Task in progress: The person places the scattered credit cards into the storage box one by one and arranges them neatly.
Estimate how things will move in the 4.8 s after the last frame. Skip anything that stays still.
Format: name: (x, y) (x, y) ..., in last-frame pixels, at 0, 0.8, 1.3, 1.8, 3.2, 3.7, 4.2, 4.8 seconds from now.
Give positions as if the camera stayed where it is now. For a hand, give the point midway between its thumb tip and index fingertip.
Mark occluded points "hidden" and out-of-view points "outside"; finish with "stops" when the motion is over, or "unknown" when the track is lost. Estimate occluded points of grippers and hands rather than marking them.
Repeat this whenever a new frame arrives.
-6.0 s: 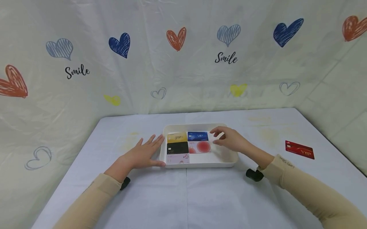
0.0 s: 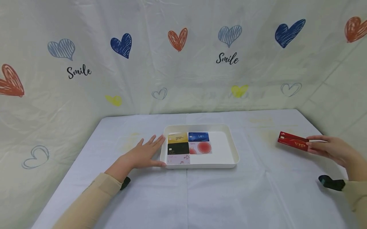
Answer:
red VIP card: hidden (270, 132) (255, 132) (238, 136) (207, 146) (202, 154) (203, 157) (202, 157)

